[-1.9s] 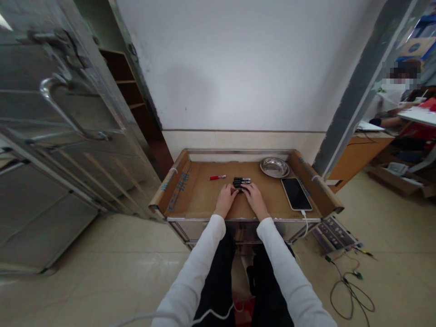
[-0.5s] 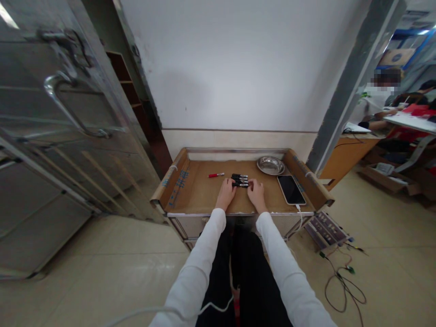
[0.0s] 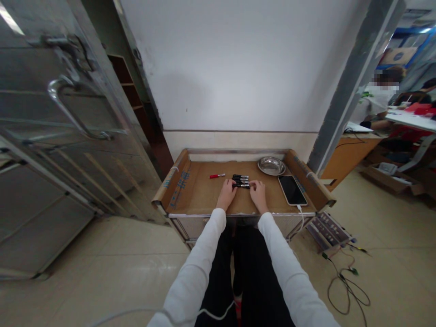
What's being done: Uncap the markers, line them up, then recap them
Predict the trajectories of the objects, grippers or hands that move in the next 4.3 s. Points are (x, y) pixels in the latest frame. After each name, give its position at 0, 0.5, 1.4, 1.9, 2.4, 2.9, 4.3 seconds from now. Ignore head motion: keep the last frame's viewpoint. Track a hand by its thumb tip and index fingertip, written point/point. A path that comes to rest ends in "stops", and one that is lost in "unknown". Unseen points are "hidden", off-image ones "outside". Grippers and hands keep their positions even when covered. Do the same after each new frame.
red marker: (217, 176) (217, 176) (217, 176) (217, 176) (218, 183) (244, 185) (242, 188)
left hand: (235, 187)/(236, 185) (235, 187)/(236, 185) (235, 188)/(236, 184) (223, 185)/(223, 175) (216, 185)/(218, 183) (244, 187)/(246, 182) (236, 188)/(238, 186)
right hand: (253, 188)/(249, 184) (252, 187)/(246, 187) (252, 188)/(246, 189) (252, 188)/(246, 189) (249, 187)/(245, 188) (250, 183)/(247, 186) (241, 193)/(240, 192)

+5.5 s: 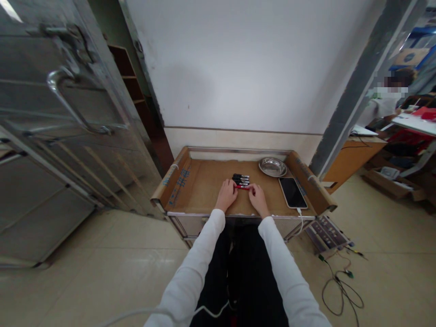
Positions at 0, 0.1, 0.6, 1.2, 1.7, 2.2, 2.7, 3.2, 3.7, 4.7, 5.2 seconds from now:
left hand: (234, 189)/(236, 188) (233, 189)/(236, 186) (226, 187)/(227, 182) (228, 187)/(226, 184) (228, 187)/(226, 184) (228, 187)/(226, 184) (228, 187)/(227, 183) (235, 191)/(238, 190) (228, 184)/(228, 181) (227, 184)/(227, 181) (229, 184)/(231, 183)

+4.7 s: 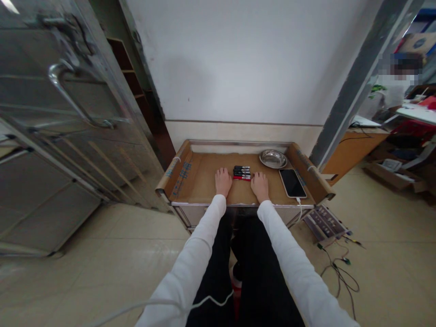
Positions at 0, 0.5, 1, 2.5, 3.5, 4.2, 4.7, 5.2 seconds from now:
left hand: (228, 176)/(228, 173) (230, 175)/(231, 174) (239, 179)/(239, 178) (240, 171)/(240, 171) (242, 178)/(243, 176) (245, 180)/(241, 179) (240, 174)/(240, 171) (240, 174)/(241, 171)
right hand: (255, 179)/(253, 176) (252, 179)/(249, 176) (249, 181)/(246, 180) (246, 171)/(243, 170) (249, 170)/(247, 170) (251, 170)/(248, 170) (248, 170)/(246, 170) (246, 172)/(242, 168)

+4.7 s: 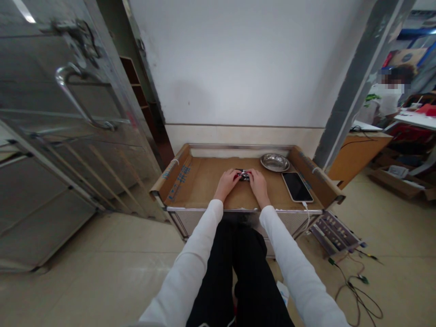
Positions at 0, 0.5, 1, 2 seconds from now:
red marker: (243, 176) (242, 175) (222, 172) (221, 174)
left hand: (241, 177)/(241, 174) (241, 177)/(242, 174) (226, 171)/(228, 172) (239, 181)/(241, 180)

